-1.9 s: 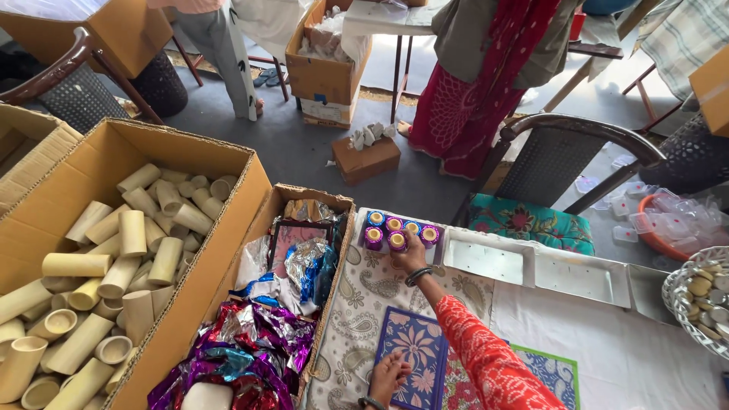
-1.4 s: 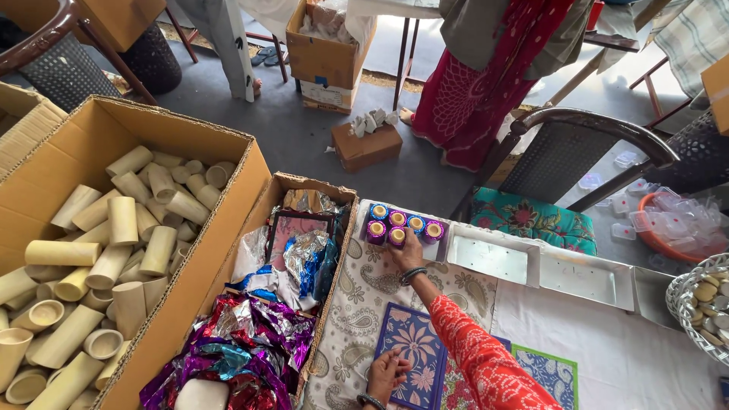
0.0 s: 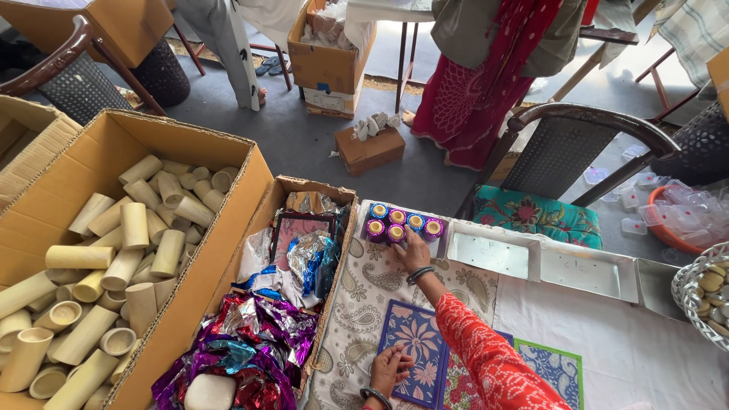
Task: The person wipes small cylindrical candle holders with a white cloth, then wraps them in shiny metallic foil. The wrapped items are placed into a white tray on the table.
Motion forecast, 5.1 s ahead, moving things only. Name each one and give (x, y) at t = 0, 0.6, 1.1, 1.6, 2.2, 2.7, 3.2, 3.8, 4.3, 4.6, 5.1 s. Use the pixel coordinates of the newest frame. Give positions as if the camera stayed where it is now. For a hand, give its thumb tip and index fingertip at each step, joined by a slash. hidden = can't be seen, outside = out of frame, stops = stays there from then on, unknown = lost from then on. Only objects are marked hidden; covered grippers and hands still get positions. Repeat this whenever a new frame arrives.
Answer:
purple foil-wrapped candle holder: (395, 232) (398, 267) stops
left hand: (398, 351)/(404, 345) (399, 358)/(406, 354) (425, 394)/(413, 374) outside/(433, 393) outside/(427, 395) outside/(494, 405) outside (496, 402)/outside outside (501, 403)/outside (490, 400)/(500, 405)
right hand: (393, 244)/(408, 222) (405, 258)/(415, 239) outside outside outside outside outside outside outside outside outside

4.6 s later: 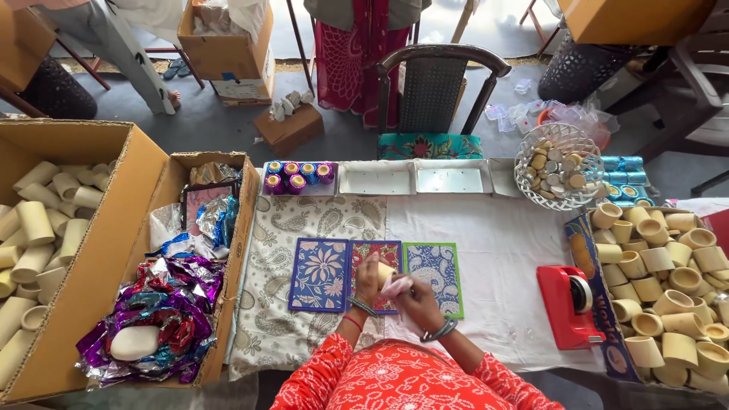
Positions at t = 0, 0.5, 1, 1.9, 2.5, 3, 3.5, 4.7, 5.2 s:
white wiping cloth: (396, 288) (399, 286) (423, 283) (421, 290) (421, 290) (417, 287) stops
bare cream cylindrical candle holder: (384, 274) (387, 277) (413, 273) stops
left hand: (373, 253)/(385, 264) (376, 261)/(390, 266) (313, 191)/(286, 178) (303, 183)/(285, 186) (308, 184)/(282, 183) (302, 184)/(283, 182) stops
right hand: (398, 292)/(393, 283) (390, 288)/(396, 278) (419, 282)/(422, 274) (415, 288)/(419, 278) (412, 289)/(417, 277) stops

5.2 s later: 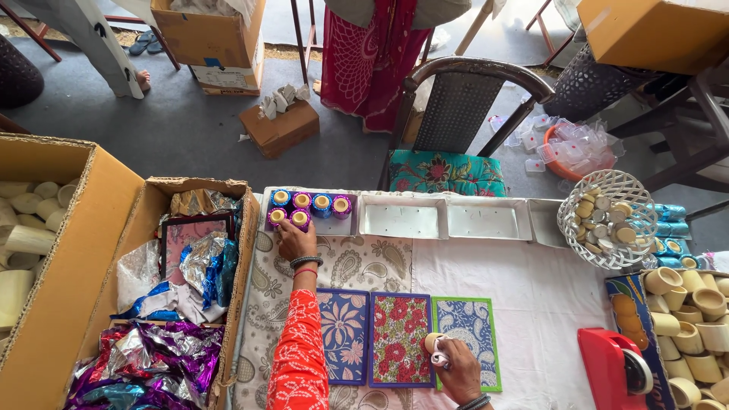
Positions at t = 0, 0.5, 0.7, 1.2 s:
purple foil-wrapped candle holder: (300, 220) (328, 223) (334, 222) (321, 220)
left hand: (311, 221)/(288, 223) (339, 227)/(316, 222) (345, 226)/(324, 221) (331, 224)/(309, 222)

